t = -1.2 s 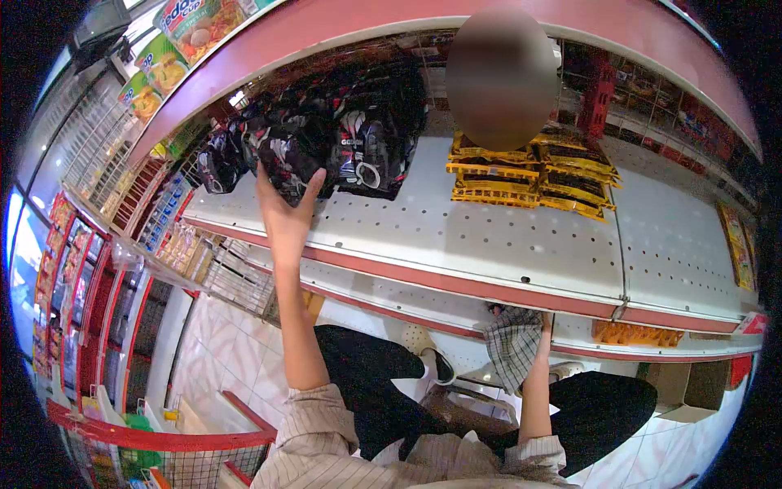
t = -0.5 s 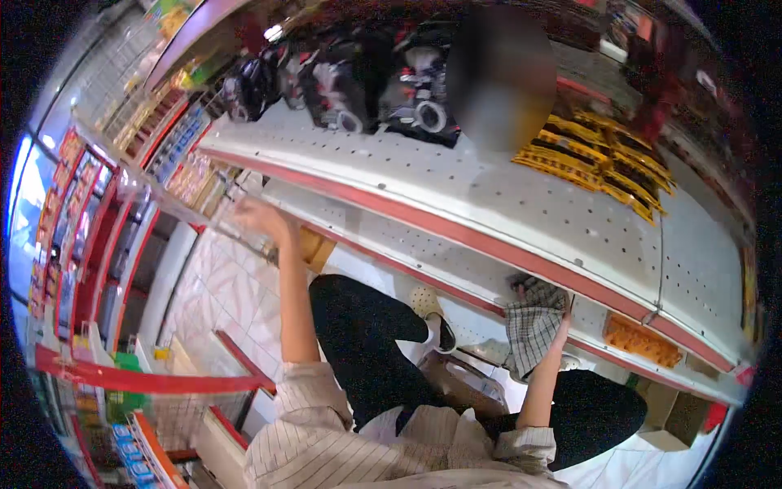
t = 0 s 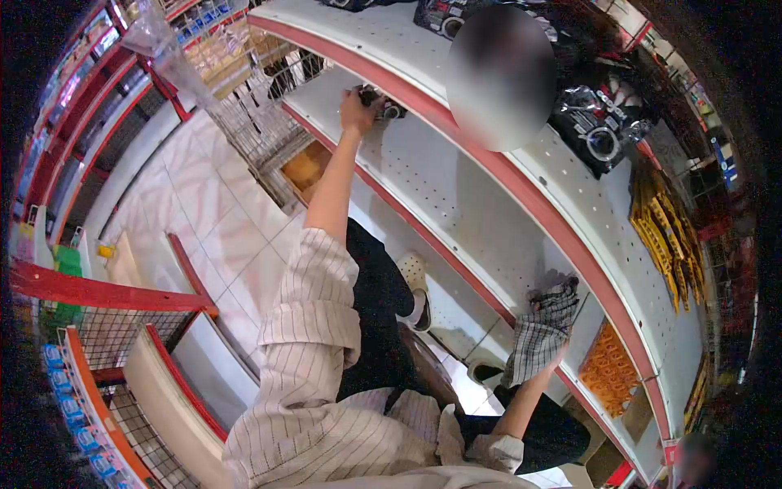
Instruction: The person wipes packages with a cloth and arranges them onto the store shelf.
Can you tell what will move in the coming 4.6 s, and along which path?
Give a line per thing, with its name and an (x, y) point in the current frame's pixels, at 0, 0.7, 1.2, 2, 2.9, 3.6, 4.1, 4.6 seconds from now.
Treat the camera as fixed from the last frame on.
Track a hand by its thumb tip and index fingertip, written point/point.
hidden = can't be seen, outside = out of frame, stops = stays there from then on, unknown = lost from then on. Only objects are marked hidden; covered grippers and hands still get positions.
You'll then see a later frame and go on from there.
gray checkered cloth: (540, 333) (522, 292) (548, 311) (495, 351) (538, 345) (541, 336) (538, 328) (538, 319)
black coffee package: (381, 103) (509, 257) (527, 285) (509, 293) (428, 8) (435, 18) stops
left hand: (382, 100)/(364, 87) (520, 274)/(512, 254) (527, 290)/(519, 280) (521, 298)/(507, 285) (466, 36)/outside (364, 115)/(349, 109) (420, 94)/(410, 78) (471, 207)/(461, 163)
right hand: (569, 325)/(557, 305) (522, 298)/(543, 282) (547, 327)/(572, 309) (528, 309)/(507, 297) (570, 323)/(555, 306) (568, 323)/(550, 306) (563, 316)/(546, 300) (563, 315)/(545, 299)

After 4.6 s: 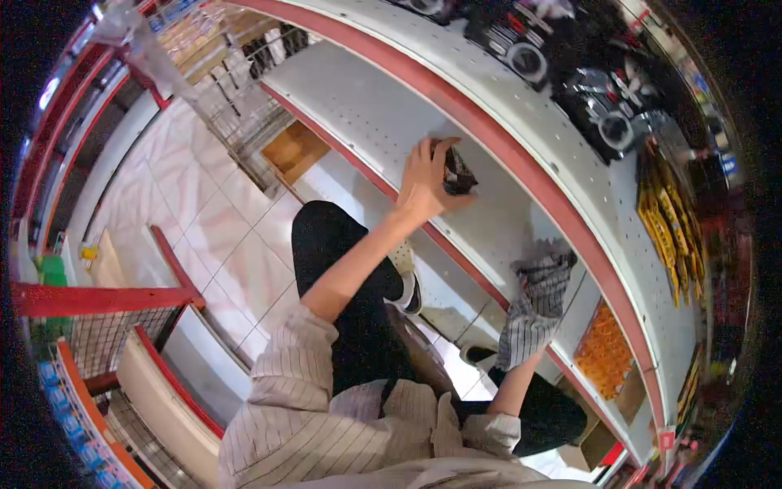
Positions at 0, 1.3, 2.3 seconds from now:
gray checkered cloth: (534, 306) (561, 331) (500, 343)
black coffee package: (455, 170) (551, 311) (506, 269)
left hand: (466, 190)/(455, 142) (552, 298)/(545, 292) (501, 257)/(494, 251)
right hand: (560, 302)/(541, 285) (568, 314)/(574, 304) (546, 295)/(515, 277)

